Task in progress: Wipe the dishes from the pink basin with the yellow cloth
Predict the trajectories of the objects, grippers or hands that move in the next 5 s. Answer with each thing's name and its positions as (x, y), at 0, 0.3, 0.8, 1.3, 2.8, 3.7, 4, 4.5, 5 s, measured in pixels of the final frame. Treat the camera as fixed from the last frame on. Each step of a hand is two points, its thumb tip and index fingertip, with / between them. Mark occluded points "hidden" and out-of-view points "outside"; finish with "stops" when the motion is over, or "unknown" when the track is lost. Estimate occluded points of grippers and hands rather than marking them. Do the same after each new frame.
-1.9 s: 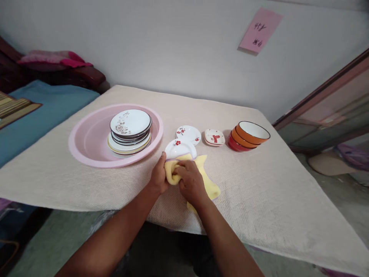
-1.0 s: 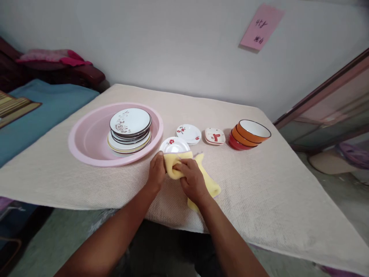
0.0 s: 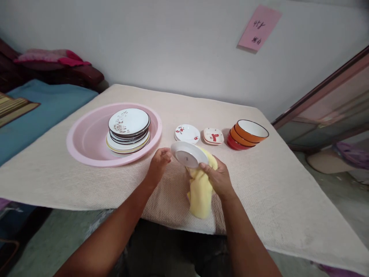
yellow cloth: (201, 189) (200, 186) (188, 178) (190, 159) (193, 169) (189, 168) (186, 168) (193, 168) (187, 156)
small white plate with red flowers: (189, 155) (187, 158) (173, 158) (183, 161) (183, 166) (176, 163) (173, 164) (178, 164) (178, 160)
left hand: (170, 151)/(172, 150) (175, 158)/(172, 146) (175, 158)/(177, 154) (174, 166)/(183, 159) (173, 168)/(182, 161) (167, 156)/(176, 157) (172, 159)/(176, 154) (177, 162)/(178, 154) (181, 167)/(182, 157)
right hand: (200, 164)/(199, 159) (198, 167)/(199, 165) (187, 174)/(178, 166) (196, 168)/(192, 151) (195, 168)/(196, 157) (191, 167)/(193, 157) (189, 168)/(190, 156) (197, 170)/(194, 158) (190, 159)/(186, 146)

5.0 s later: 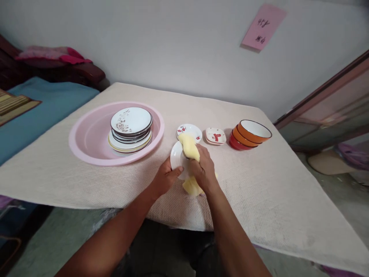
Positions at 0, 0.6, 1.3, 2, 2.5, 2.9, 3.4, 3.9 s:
yellow cloth: (190, 155) (187, 164) (192, 161) (198, 172) (189, 163) (191, 167) (195, 160) (191, 165)
small white plate with red flowers: (181, 159) (181, 163) (171, 147) (183, 159) (180, 157) (181, 161) (182, 151) (175, 151)
left hand: (184, 167)/(185, 156) (185, 172)/(189, 161) (167, 161)/(173, 152) (177, 160)/(182, 152) (177, 162)/(181, 154) (182, 169)/(188, 166) (179, 174)/(182, 166) (167, 154)/(172, 144)
right hand: (193, 159)/(189, 145) (193, 156)/(186, 141) (179, 176)/(169, 168) (207, 158)/(202, 150) (188, 168)/(181, 154) (194, 163)/(188, 149) (181, 169)/(173, 157) (194, 169)/(186, 165)

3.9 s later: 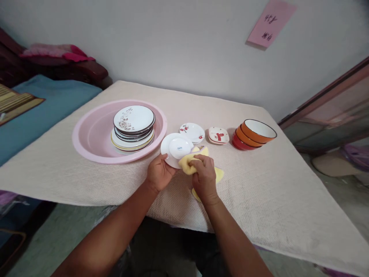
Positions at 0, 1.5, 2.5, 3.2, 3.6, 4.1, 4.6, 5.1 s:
yellow cloth: (193, 164) (201, 160) (196, 160) (200, 171) (204, 186) (212, 189) (213, 186) (212, 185)
small white plate with red flowers: (177, 150) (182, 151) (185, 164) (185, 159) (194, 153) (196, 155) (194, 129) (193, 130)
left hand: (169, 153)/(174, 143) (180, 169)/(183, 164) (177, 162)/(183, 158) (173, 153)/(183, 153) (182, 158)/(179, 159) (186, 158)/(183, 161) (189, 132)/(186, 133) (190, 134)/(187, 136)
right hand: (196, 168)/(188, 164) (183, 170)/(174, 159) (202, 164)/(194, 150) (200, 164)/(197, 155) (204, 158)/(201, 157) (214, 161)/(211, 167) (217, 163)/(216, 168) (217, 163)/(216, 167)

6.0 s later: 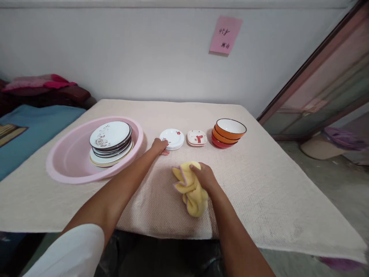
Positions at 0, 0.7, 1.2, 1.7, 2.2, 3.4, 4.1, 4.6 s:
yellow cloth: (191, 189) (190, 190) (176, 197) (174, 197) (173, 198) (174, 200) (173, 200) (189, 210)
dark-rimmed white plate with brown flowers: (110, 135) (110, 135) (110, 135) (110, 135) (110, 135) (106, 136) (97, 128) (163, 167)
left hand: (170, 141)/(166, 143) (165, 139)/(163, 142) (153, 180)/(155, 178) (118, 179)/(125, 174) (89, 141)/(85, 145) (93, 142)/(93, 141) (85, 140)/(83, 134) (149, 172)/(151, 163)
right hand: (192, 166)/(192, 170) (190, 166)/(190, 170) (172, 169)/(172, 172) (169, 171)/(172, 173) (166, 175)/(170, 177) (170, 175)/(174, 178) (166, 184)/(172, 177) (191, 189)/(189, 183)

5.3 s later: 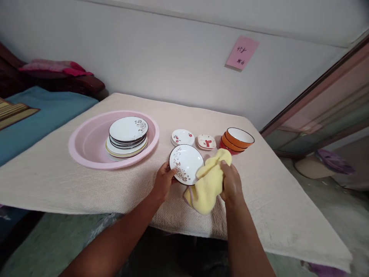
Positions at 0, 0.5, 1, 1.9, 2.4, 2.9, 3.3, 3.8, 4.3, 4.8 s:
yellow cloth: (208, 183) (200, 186) (188, 184) (192, 193) (184, 188) (192, 184) (187, 191) (192, 178) (179, 189) (185, 194)
dark-rimmed white plate with brown flowers: (186, 165) (190, 169) (193, 168) (182, 159) (188, 163) (184, 168) (180, 161) (186, 167) (189, 164) (189, 164)
left hand: (178, 169)/(176, 161) (185, 175)/(184, 166) (186, 181)/(186, 169) (174, 174)/(172, 159) (178, 178)/(179, 167) (174, 177)/(177, 162) (171, 173)/(171, 159) (181, 183)/(183, 167) (177, 179)/(179, 170) (180, 179)/(179, 169)
right hand: (222, 161)/(219, 159) (205, 165)/(206, 160) (188, 168)/(182, 157) (190, 178)/(185, 170) (183, 176)/(177, 162) (200, 165)/(200, 154) (190, 171)/(188, 160) (199, 158)/(201, 150) (180, 179)/(170, 171) (184, 183)/(176, 181)

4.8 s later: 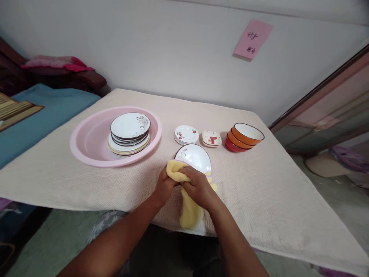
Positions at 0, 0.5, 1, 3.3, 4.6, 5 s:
yellow cloth: (189, 194) (196, 192) (191, 188) (192, 210) (201, 197) (202, 198)
dark-rimmed white plate with brown flowers: (193, 162) (184, 162) (187, 171) (196, 180) (196, 159) (190, 166)
left hand: (183, 178)/(182, 167) (175, 174)/(174, 161) (176, 177)/(182, 167) (178, 166)/(182, 169) (177, 160)/(177, 161) (174, 160)/(171, 165)
right hand: (187, 182)/(179, 180) (200, 171)/(196, 165) (196, 169)/(193, 155) (211, 158)/(204, 158) (206, 168)/(209, 158) (204, 168)/(206, 157)

